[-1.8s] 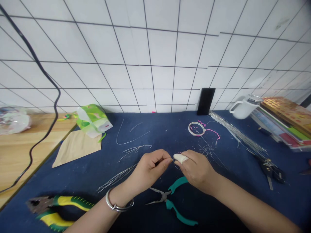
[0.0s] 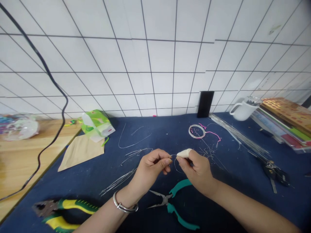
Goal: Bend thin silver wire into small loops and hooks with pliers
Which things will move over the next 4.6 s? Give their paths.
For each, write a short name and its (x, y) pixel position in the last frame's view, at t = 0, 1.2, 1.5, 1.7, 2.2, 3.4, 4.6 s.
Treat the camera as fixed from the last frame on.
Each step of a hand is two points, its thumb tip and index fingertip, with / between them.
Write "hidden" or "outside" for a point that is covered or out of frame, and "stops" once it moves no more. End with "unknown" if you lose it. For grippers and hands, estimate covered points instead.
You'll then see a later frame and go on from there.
thin silver wire piece: (174, 155) (175, 148) (174, 148) (173, 149) (171, 150) stops
left hand: (171, 159)/(170, 160) (171, 157)/(173, 155) (172, 157)/(171, 155) (171, 157)/(169, 157) (166, 155)/(167, 156) (168, 155)/(168, 159) (168, 152)/(170, 154)
right hand: (180, 159)/(178, 161) (178, 150)/(178, 153) (178, 150)/(179, 153) (178, 151)/(178, 154) (176, 153)/(176, 156) (173, 156)/(174, 157) (175, 153)/(174, 154)

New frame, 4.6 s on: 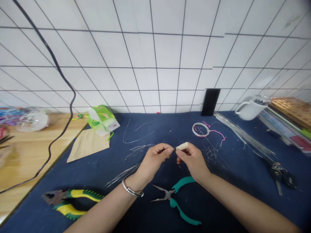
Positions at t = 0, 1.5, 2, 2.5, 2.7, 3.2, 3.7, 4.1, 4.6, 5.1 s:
thin silver wire piece: (175, 149) (160, 151) (160, 151) (160, 151) (160, 151) (160, 151) (160, 151) (160, 151) (160, 151) hidden
thin silver wire piece: hidden hidden hidden hidden hidden hidden hidden (149, 145) (152, 140) (160, 149)
left hand: (172, 149)/(174, 151) (140, 146)/(139, 146) (130, 167)/(128, 168) (124, 162)/(123, 166) (123, 163)/(122, 167) (124, 163)/(123, 168) (129, 155)/(130, 156) (144, 146)/(145, 146) (149, 140)/(152, 141) (156, 149)/(160, 149)
right hand: (179, 150)/(179, 151) (171, 150)/(170, 152) (166, 152)/(168, 155) (166, 152)/(167, 155) (165, 152)/(166, 155) (166, 152)/(166, 154) (166, 151)/(165, 154) (168, 149)/(167, 152) (168, 149)/(168, 153) (166, 150)/(164, 148)

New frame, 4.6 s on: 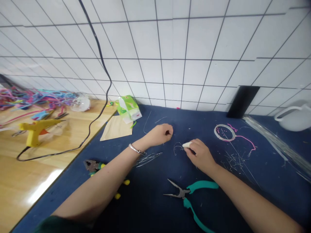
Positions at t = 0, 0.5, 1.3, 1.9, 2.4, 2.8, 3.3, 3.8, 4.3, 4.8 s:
thin silver wire piece: (172, 135) (181, 147) (185, 149) (184, 146) (181, 148) (183, 147) (185, 148) (184, 148) (183, 148) (181, 150)
left hand: (169, 135)/(171, 137) (177, 146)/(181, 147) (181, 150)/(185, 150) (178, 149)/(181, 149) (178, 146)/(178, 148) (180, 149)/(181, 148) (183, 151)/(184, 152) (181, 150)/(183, 147) (178, 149)/(181, 150) (177, 151)/(179, 152)
right hand: (187, 148)/(187, 152) (188, 149)/(185, 146) (188, 150)/(188, 151) (190, 149)/(188, 149) (185, 156)/(184, 159) (189, 150)/(187, 152) (192, 149)/(188, 148) (190, 151)/(188, 151) (190, 151)/(187, 153) (187, 154)/(188, 159)

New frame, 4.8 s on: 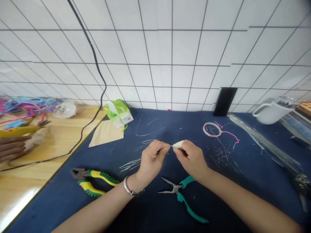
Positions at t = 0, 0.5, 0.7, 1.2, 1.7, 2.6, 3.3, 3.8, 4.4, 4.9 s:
right hand: (177, 149)/(178, 153) (174, 149)/(172, 151) (172, 148)/(170, 149) (177, 144)/(176, 144) (177, 147)/(175, 148) (175, 152)/(172, 148) (175, 154)/(174, 147) (173, 151)/(173, 156) (173, 149)/(174, 153) (170, 170)/(174, 153)

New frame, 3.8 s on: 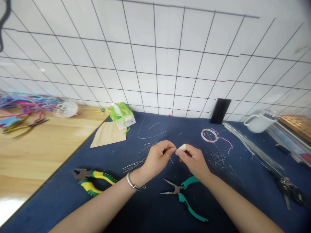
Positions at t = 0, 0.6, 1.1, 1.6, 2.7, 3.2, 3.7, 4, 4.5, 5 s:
teal-handled needle-nose pliers: (180, 190) (180, 190) (180, 190) (181, 188) (197, 178) (196, 178) (198, 177) stops
thin silver wire piece: (175, 151) (176, 149) (175, 149) (174, 150) (183, 161) stops
left hand: (173, 149)/(175, 152) (173, 149)/(175, 152) (171, 147)/(172, 149) (171, 147)/(172, 150) (182, 158)/(181, 162) (182, 158)/(181, 163) (180, 156)/(179, 160) (181, 157)/(180, 161) stops
right hand: (179, 152)/(179, 157) (179, 150)/(179, 154) (176, 169)/(178, 155) (191, 202)/(183, 183) (199, 189)/(196, 171) (199, 190)/(195, 172) (200, 188)/(197, 170) (199, 187)/(197, 170) (200, 187)/(199, 170) (199, 192)/(197, 173)

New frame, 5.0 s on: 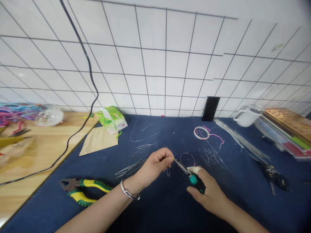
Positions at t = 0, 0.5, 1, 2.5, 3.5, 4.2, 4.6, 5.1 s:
teal-handled needle-nose pliers: (190, 175) (191, 175) (190, 176) (190, 176) (183, 186) stops
thin silver wire piece: (174, 159) (174, 160) (174, 159) (175, 160) (176, 165) (177, 159) stops
left hand: (174, 158)/(172, 161) (174, 158)/(172, 162) (173, 157)/(172, 160) (174, 158)/(172, 162) (172, 164)/(173, 168) (176, 157)/(176, 160) (175, 156)/(175, 161) (173, 156)/(174, 160)
right hand: (190, 188)/(188, 171) (192, 185)/(189, 168) (190, 189)/(187, 172) (191, 187)/(188, 170) (184, 171)/(180, 171) (180, 163)/(182, 163) (181, 163)/(181, 164) (180, 160)/(181, 158)

